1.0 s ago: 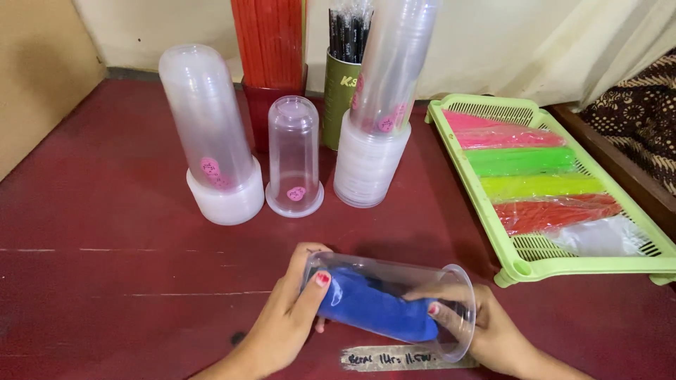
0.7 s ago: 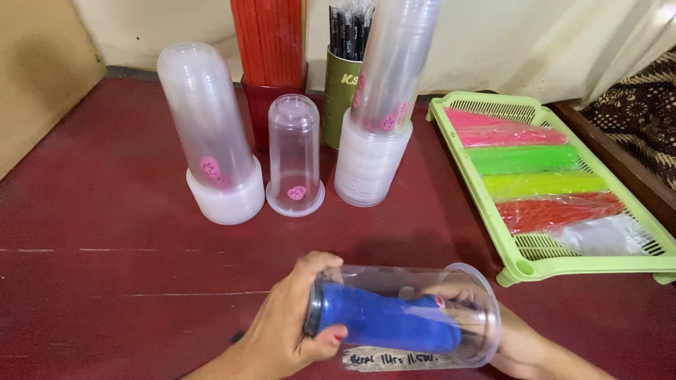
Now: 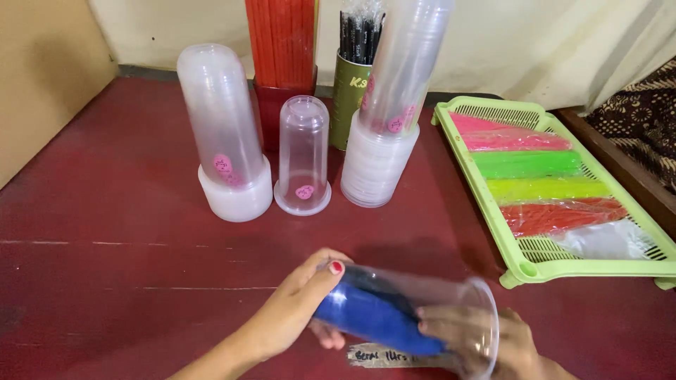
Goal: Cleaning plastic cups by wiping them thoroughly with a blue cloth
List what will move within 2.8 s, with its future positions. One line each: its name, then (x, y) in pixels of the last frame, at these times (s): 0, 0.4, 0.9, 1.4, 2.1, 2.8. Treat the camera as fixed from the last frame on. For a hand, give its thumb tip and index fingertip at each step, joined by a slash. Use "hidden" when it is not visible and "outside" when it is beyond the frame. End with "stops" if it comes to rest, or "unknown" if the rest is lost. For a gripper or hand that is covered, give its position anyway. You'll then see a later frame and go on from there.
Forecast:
clear plastic cup with pink sticker: (407, 315) (417, 322) (408, 304) (392, 310) (414, 290) (374, 226)
rolled blue cloth: (378, 315) (391, 332) (394, 309) (371, 309) (439, 287) (501, 212)
left hand: (341, 263)/(352, 276) (354, 338)/(357, 273) (344, 278)/(332, 216) (329, 261)/(342, 274) (352, 339)/(340, 257) (312, 235)/(316, 239)
right hand: (456, 339)/(425, 325) (449, 326)/(420, 316) (454, 304)/(428, 297) (428, 326)/(402, 318) (498, 283)/(479, 263) (568, 237)/(520, 201)

